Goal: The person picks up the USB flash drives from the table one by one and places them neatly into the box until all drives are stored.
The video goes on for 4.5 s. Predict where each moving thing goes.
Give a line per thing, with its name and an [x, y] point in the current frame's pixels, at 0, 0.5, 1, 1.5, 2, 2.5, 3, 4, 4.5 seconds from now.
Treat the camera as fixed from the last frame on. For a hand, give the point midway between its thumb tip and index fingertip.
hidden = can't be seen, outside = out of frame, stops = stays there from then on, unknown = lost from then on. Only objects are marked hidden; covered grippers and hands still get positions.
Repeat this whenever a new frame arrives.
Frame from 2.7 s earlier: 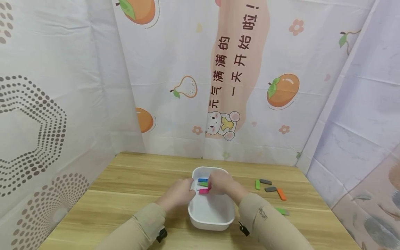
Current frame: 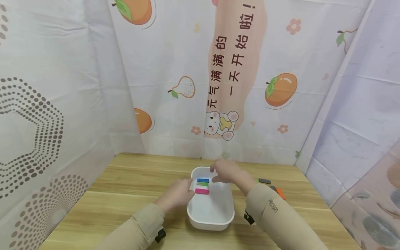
right hand: [210, 179] [217, 167] [229, 162] [243, 163] [256, 166] [267, 171] [275, 177] [279, 192] [281, 197]

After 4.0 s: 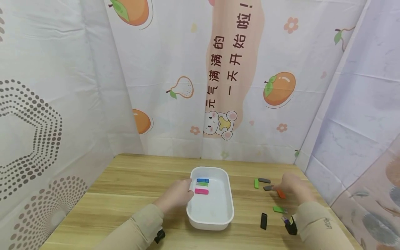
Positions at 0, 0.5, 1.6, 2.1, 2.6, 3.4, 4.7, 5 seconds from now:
orange USB flash drive: [281, 194] [281, 195] [280, 190] [280, 190] [280, 191] [281, 180] [267, 173] [260, 171]
right hand: [278, 191] [281, 196] [284, 201] [285, 201] [285, 201] [285, 185] [270, 179] [263, 177]

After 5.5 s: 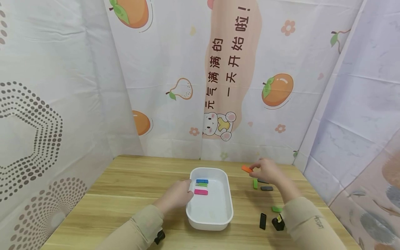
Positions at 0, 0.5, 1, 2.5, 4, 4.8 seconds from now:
orange USB flash drive: [248, 169] [236, 170] [225, 169] [205, 178] [199, 192] [198, 195]
right hand: [249, 175] [237, 174] [227, 174] [207, 183] [203, 194] [203, 195]

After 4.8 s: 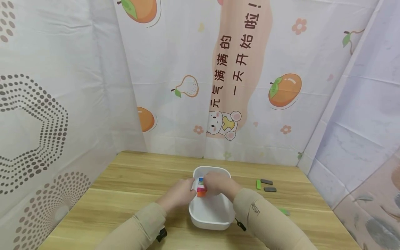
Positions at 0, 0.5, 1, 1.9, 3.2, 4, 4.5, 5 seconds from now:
right hand: [206, 194] [206, 195] [206, 195] [208, 175] [238, 160] [257, 163] [265, 165] [271, 170]

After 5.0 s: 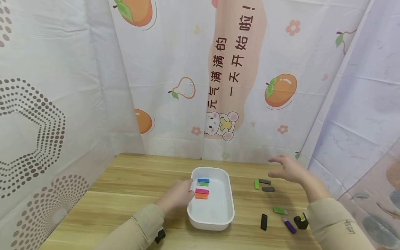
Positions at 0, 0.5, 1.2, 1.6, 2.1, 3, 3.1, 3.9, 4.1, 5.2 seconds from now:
right hand: [268, 169] [272, 177] [272, 185] [272, 189] [270, 192] [272, 195] [272, 195] [274, 196] [275, 196] [273, 191]

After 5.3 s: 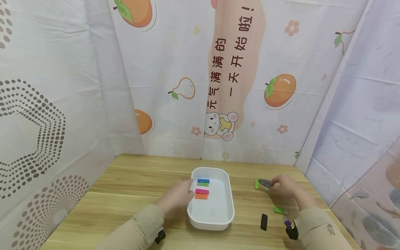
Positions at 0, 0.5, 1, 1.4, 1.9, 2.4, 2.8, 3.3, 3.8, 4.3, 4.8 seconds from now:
gray USB flash drive: [266, 184] [264, 179] [261, 173] [256, 171] [248, 169] [238, 169] [232, 168] [224, 171] [215, 177] [206, 185] [202, 191]
right hand: [272, 190] [270, 184] [266, 178] [262, 175] [252, 173] [242, 173] [237, 172] [229, 176] [219, 181] [211, 188] [206, 194]

